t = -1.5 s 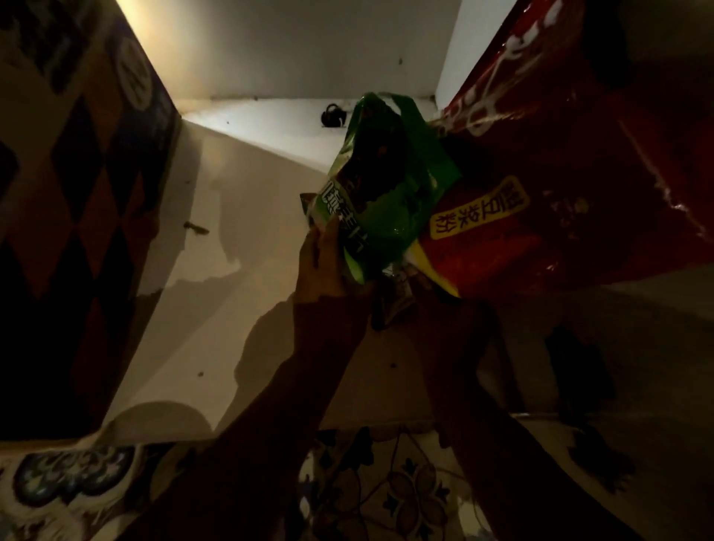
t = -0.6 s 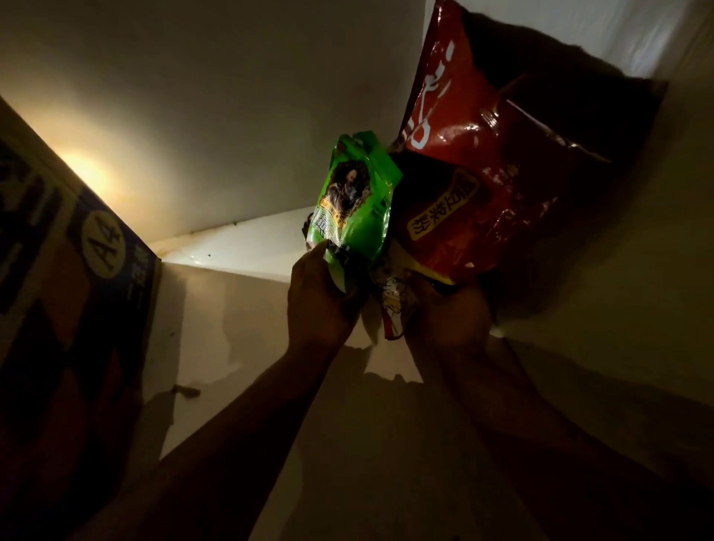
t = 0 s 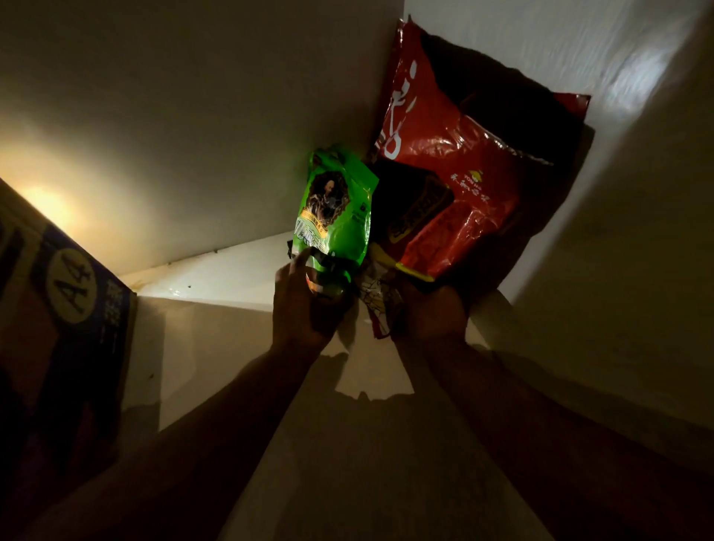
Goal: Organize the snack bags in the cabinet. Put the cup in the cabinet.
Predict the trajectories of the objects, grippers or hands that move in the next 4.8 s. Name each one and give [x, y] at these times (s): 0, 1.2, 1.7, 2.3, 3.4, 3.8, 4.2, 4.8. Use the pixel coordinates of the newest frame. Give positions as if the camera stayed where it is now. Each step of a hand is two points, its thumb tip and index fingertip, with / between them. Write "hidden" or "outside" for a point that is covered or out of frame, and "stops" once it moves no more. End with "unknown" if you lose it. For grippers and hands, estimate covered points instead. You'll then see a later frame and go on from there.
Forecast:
bunch of green and red snack bags: [390, 201] [370, 295] [370, 295] [370, 295] hidden hidden hidden hidden
left hand: [352, 297]/[315, 257] outside unknown
right hand: [397, 278]/[401, 289] outside unknown

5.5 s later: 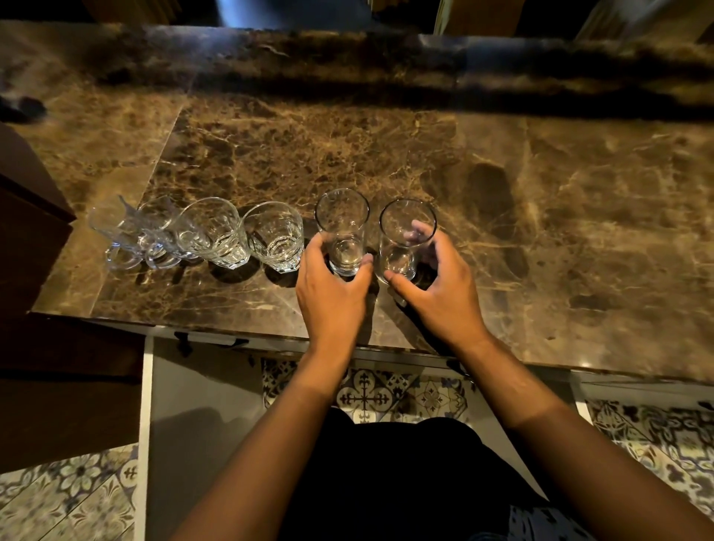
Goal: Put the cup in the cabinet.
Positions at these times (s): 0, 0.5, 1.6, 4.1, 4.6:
tall clear glass: [344, 232] [347, 241] [306, 472] hidden hidden
tall clear glass: [404, 239] [421, 248] [396, 507] hidden hidden
left hand: [369, 254]/[333, 235] [376, 262]/[340, 242] [337, 493]/[298, 466] unknown
right hand: [385, 273]/[411, 223] [399, 282]/[424, 235] [366, 518]/[400, 471] unknown

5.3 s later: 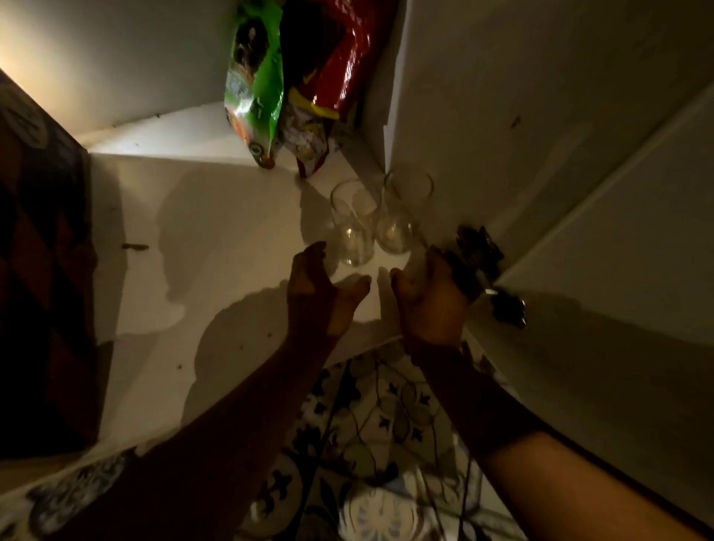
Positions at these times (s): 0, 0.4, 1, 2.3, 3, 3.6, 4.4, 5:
left hand: [363, 278]/[322, 247] [333, 481]/[295, 455] unknown
right hand: [393, 270]/[418, 257] [403, 512]/[430, 456] unknown

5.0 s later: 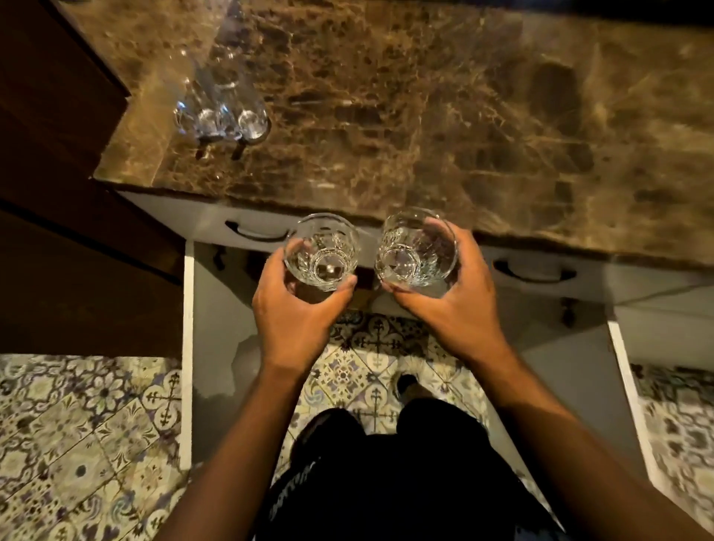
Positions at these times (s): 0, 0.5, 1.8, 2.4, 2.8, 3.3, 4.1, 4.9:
faceted glass tumbler: [324, 252] [382, 341] [419, 291] [423, 281] stops
faceted glass tumbler: [415, 250] [442, 351] [444, 299] [445, 289] [443, 285] stops
left hand: [352, 281]/[308, 246] [402, 366]/[369, 332] [425, 301]/[417, 293] [429, 291]/[421, 283] [428, 292]/[421, 282] [428, 290]/[418, 278] [424, 296]/[416, 284] [415, 386]/[408, 384]
right hand: [383, 291]/[421, 228] [418, 372]/[450, 333] [433, 304]/[450, 295] [434, 292]/[453, 285] [433, 289]/[451, 283] [433, 288]/[449, 285] [434, 300]/[446, 297] [428, 392]/[430, 393]

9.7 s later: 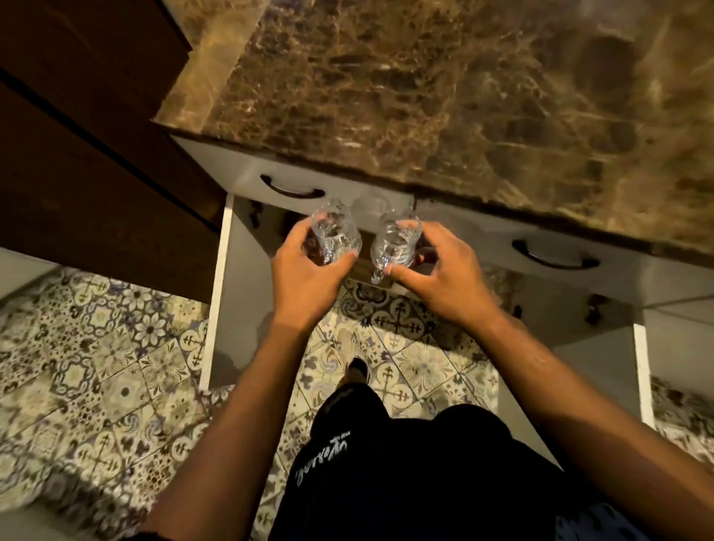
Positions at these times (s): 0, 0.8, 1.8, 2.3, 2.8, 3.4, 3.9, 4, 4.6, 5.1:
small glass jug with handle: [336, 232] [380, 305] [413, 285] [416, 269] [416, 266] [418, 266] [420, 262] stops
small glass jug with handle: [396, 241] [424, 318] [435, 293] [433, 278] [431, 275] [432, 271] [435, 265] stops
left hand: [356, 255]/[335, 218] [391, 318]/[377, 299] [419, 292]/[413, 283] [420, 276]/[416, 269] [422, 273]/[417, 264] [417, 275]/[415, 264] [418, 270]/[417, 261] [419, 269]/[417, 260] [418, 273]/[412, 265] [402, 323]/[398, 319]
right hand: [385, 268]/[394, 226] [414, 333]/[425, 311] [428, 302]/[437, 290] [427, 286]/[434, 275] [426, 282]/[431, 273] [429, 281]/[437, 277] [433, 276]/[440, 271] [433, 276]/[440, 271] [436, 283]/[439, 279] [419, 338]/[426, 330]

